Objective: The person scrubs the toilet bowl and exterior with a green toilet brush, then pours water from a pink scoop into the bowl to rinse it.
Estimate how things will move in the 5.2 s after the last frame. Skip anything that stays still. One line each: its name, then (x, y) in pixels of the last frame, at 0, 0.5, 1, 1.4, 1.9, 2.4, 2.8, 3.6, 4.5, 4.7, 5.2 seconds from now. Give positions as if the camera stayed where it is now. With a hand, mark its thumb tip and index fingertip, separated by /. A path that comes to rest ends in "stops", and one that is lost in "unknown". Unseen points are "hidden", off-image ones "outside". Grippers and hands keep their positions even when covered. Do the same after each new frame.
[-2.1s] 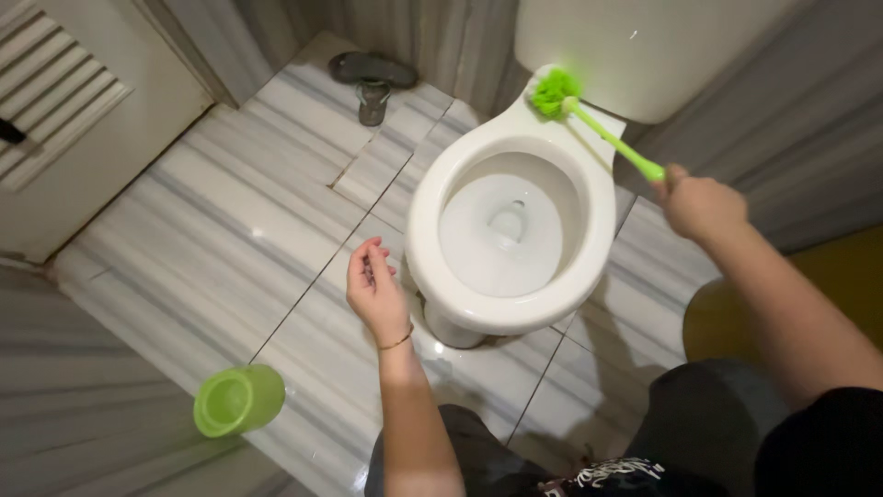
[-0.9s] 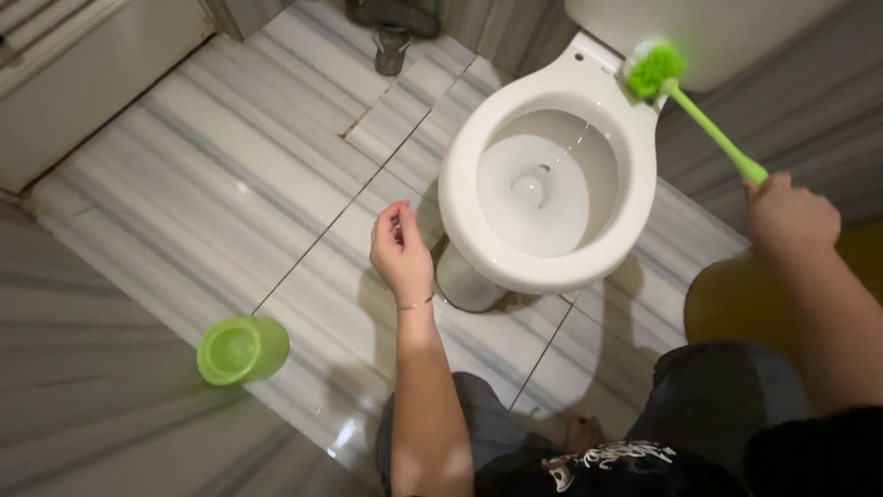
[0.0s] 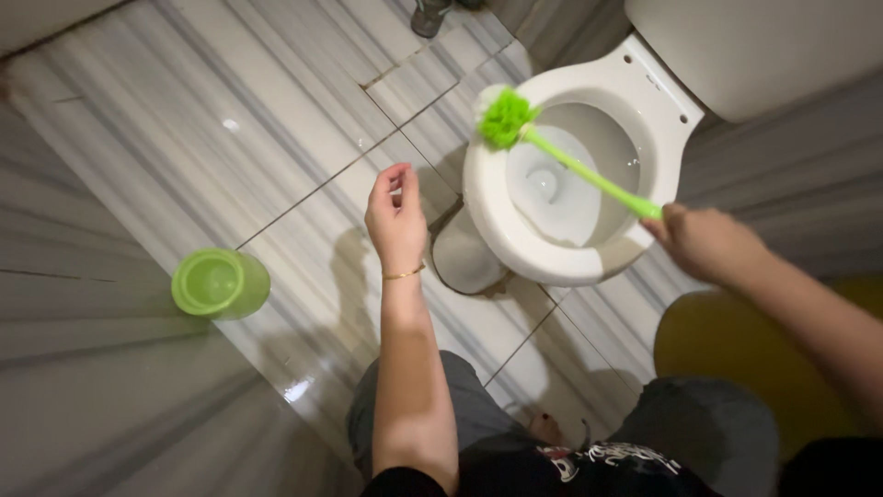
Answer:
green toilet brush: (577, 166) (583, 180) (622, 51) (495, 121) (498, 165) (517, 180) (542, 66) (579, 48) (467, 236) (461, 233) (430, 189)
left hand: (410, 172)/(407, 166) (417, 175)/(410, 169) (410, 169)/(409, 164) (401, 168)/(400, 163) (398, 165)/(396, 161) (395, 162)/(395, 159) (407, 158)/(407, 154) (410, 162)/(409, 160) (431, 209)/(419, 215) (451, 259)/(446, 260) (428, 235)/(412, 249)
right hand: (650, 222)/(677, 231) (666, 241)/(693, 237) (672, 67)/(715, 64) (578, 124)/(596, 104) (588, 165)/(611, 132) (606, 184)/(655, 143) (623, 73)/(674, 64) (650, 57)/(663, 57) (454, 257)/(441, 262) (453, 252)/(435, 259) (424, 246)/(398, 257)

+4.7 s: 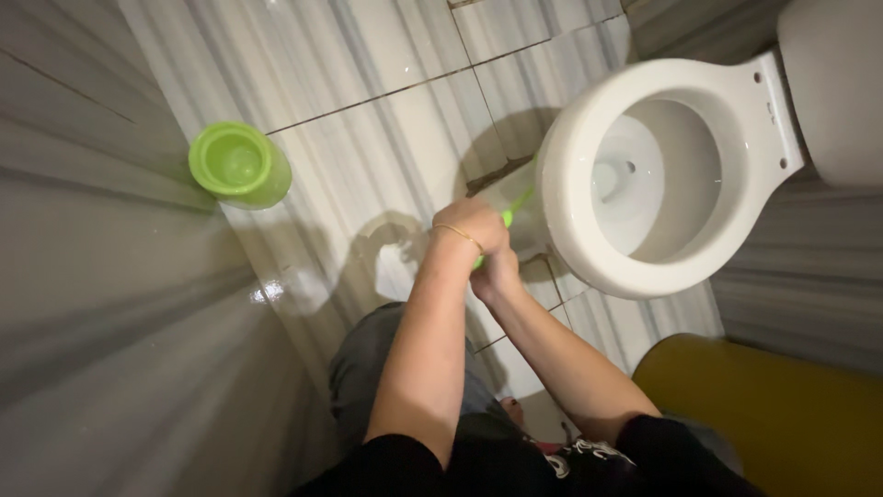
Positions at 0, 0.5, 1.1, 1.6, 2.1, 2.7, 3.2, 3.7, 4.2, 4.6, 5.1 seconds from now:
green toilet brush: (516, 207) (505, 147) (517, 219) (516, 213) (512, 226) (506, 224) (512, 243) (512, 229) (471, 226) (588, 170) (814, 205)
left hand: (498, 230)/(489, 228) (483, 195)/(456, 202) (502, 226)/(480, 253) (495, 232)/(477, 254) (498, 237)/(483, 251) (479, 258)/(468, 269) (488, 274)/(474, 279) (504, 256)/(498, 254) (470, 148)/(453, 175) (447, 93)/(458, 100) (493, 119)/(492, 127)
right hand: (497, 223)/(473, 222) (473, 205)/(441, 205) (502, 231)/(466, 234) (496, 228)/(471, 241) (495, 232)/(472, 243) (478, 241)/(460, 243) (492, 272)/(464, 272) (504, 247)/(486, 248) (469, 250)/(452, 258) (589, 277)/(584, 258) (786, 286)/(788, 294)

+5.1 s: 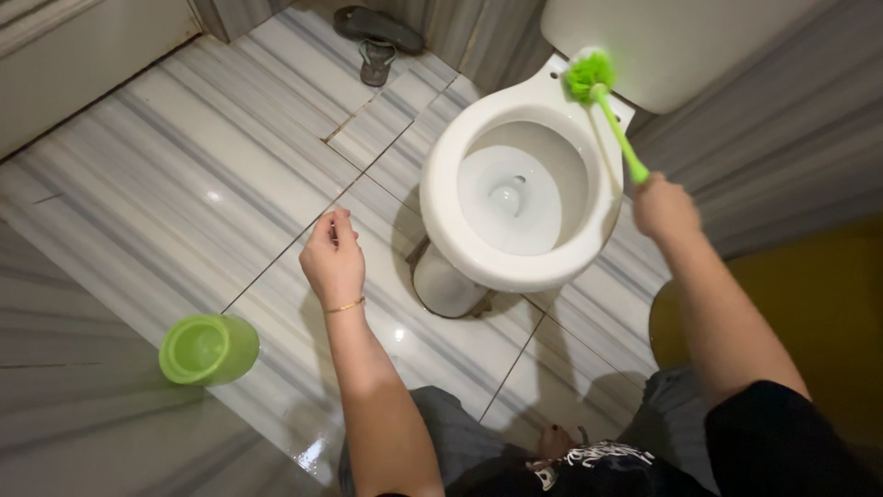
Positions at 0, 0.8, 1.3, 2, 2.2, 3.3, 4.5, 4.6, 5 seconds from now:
green toilet brush: (613, 121) (655, 97) (712, 17) (700, 11) (643, 44) (678, 88) (803, 55) (824, 81) (703, 32)
left hand: (340, 213)/(349, 217) (350, 212)/(352, 216) (357, 205)/(360, 210) (387, 189)/(380, 189) (393, 183)/(387, 183) (389, 179)/(383, 178) (380, 182)/(375, 183) stops
right hand: (640, 183)/(651, 187) (712, 155)/(734, 144) (735, 97)/(764, 109) (717, 106)/(737, 117) (683, 102)/(707, 112) (701, 161)/(718, 173) (820, 154)/(841, 168) (820, 178)/(841, 199) (721, 126)/(737, 141)

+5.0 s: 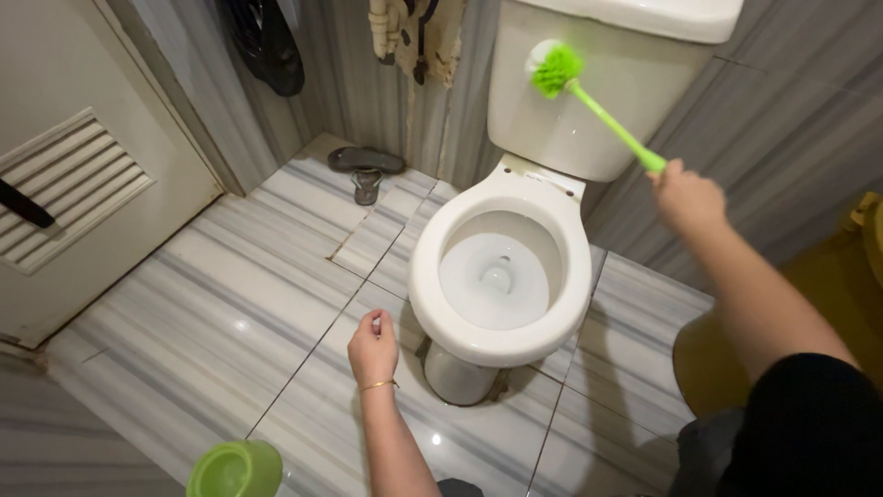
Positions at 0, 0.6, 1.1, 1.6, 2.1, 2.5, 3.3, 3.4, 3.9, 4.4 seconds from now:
green toilet brush: (603, 116) (642, 184) (592, 198) (611, 211) (592, 206) (559, 154) (674, 101) (702, 109) (768, 142) (656, 236)
left hand: (385, 313)/(381, 312) (387, 316)/(384, 316) (394, 314)/(391, 314) (390, 316)/(386, 317) (397, 312)/(393, 312) (394, 311)/(390, 310) (395, 317)/(389, 317) (394, 320)/(390, 320) (396, 323)/(390, 324) (405, 320)/(399, 319)
right hand: (653, 176)/(675, 181) (702, 225)/(730, 230) (643, 229)/(660, 235) (654, 248)/(675, 260) (629, 252)/(649, 261) (605, 186)/(632, 189) (727, 162)/(762, 167) (761, 175)/(798, 183) (819, 226)/(858, 244) (705, 277)/(732, 284)

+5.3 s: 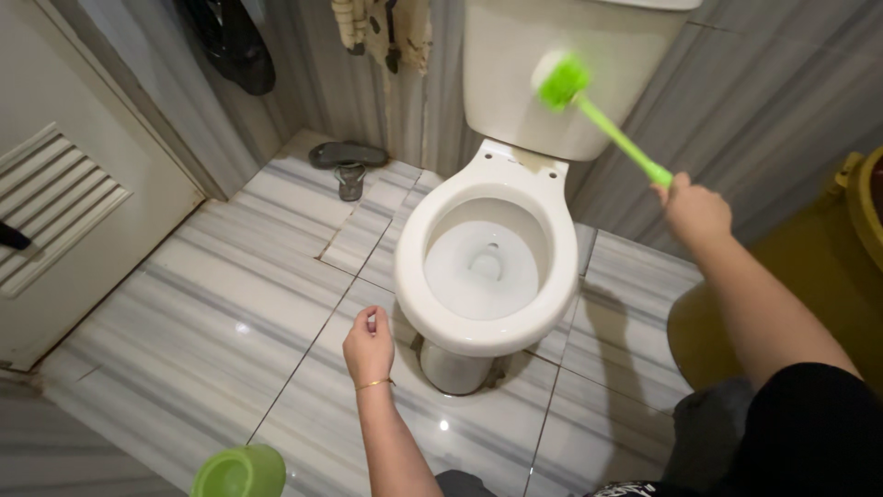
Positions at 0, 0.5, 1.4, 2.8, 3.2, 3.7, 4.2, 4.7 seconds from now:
green toilet brush: (608, 127) (578, 170) (546, 159) (729, 63) (683, 123) (574, 183) (484, 222) (476, 254)
right hand: (654, 187)/(681, 195) (627, 200)/(656, 204) (595, 191)/(621, 193) (799, 144)/(839, 155) (735, 187)/(769, 195) (609, 217)/(631, 231) (533, 256)/(560, 268) (535, 286)/(564, 291)

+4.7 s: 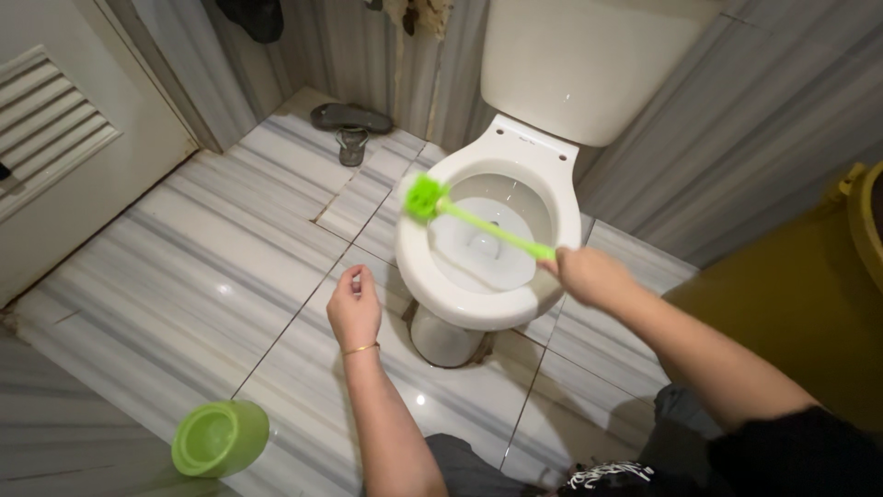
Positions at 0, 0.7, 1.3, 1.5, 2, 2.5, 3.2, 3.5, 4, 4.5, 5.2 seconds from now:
green toilet brush: (483, 225) (559, 188) (597, 186) (548, 157) (555, 164) (571, 163) (516, 201) (554, 220) (640, 191) (617, 210) (599, 251)
left hand: (366, 269)/(363, 269) (375, 275)/(372, 274) (376, 276)/(373, 275) (378, 278)/(374, 277) (350, 246)/(353, 245) (350, 214)/(335, 210) (429, 232)/(423, 224) (590, 269)/(600, 228) (718, 248)/(719, 211) (678, 278)/(669, 258) (608, 303)/(601, 298)
right hand: (539, 263)/(566, 271) (592, 229)/(615, 252) (626, 228)/(645, 256) (580, 203)/(597, 230) (594, 209)/(609, 232) (611, 214)/(622, 209) (574, 259)/(578, 258) (624, 275)/(612, 263) (679, 265)/(665, 264) (596, 294)/(578, 289) (597, 301)/(582, 310)

